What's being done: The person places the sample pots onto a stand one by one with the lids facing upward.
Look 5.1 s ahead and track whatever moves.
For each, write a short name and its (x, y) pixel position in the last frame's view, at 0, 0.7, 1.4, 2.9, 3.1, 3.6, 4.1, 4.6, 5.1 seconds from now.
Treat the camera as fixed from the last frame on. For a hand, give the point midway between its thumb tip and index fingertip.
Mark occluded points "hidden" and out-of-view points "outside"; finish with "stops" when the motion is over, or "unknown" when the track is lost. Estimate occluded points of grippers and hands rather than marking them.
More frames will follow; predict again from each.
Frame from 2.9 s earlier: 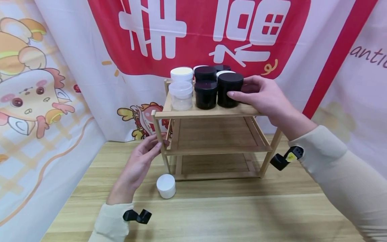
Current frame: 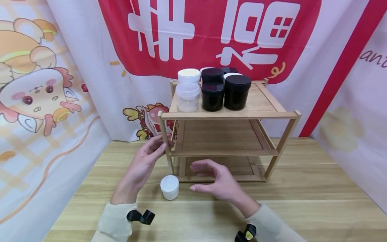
small white sample pot with lid: (170, 188) (170, 188) (170, 188) (171, 187) (171, 187) (173, 189) (177, 189) (189, 184) (202, 174)
right hand: (189, 176) (176, 182) (170, 183) (170, 184) (170, 185) (172, 186) (176, 187) (190, 181) (202, 170)

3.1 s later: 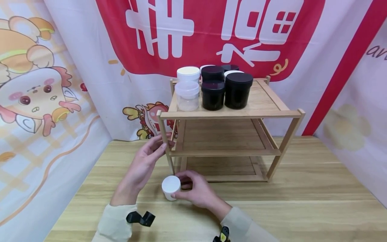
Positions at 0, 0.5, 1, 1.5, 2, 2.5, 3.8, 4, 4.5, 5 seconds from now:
small white sample pot with lid: (171, 188) (173, 189) (177, 190) (190, 184) (202, 175) (214, 164) (265, 126) (272, 118) (275, 99) (263, 94)
right hand: (170, 186) (172, 187) (176, 187) (190, 181) (202, 170) (215, 158) (270, 120) (277, 111) (278, 92) (265, 86)

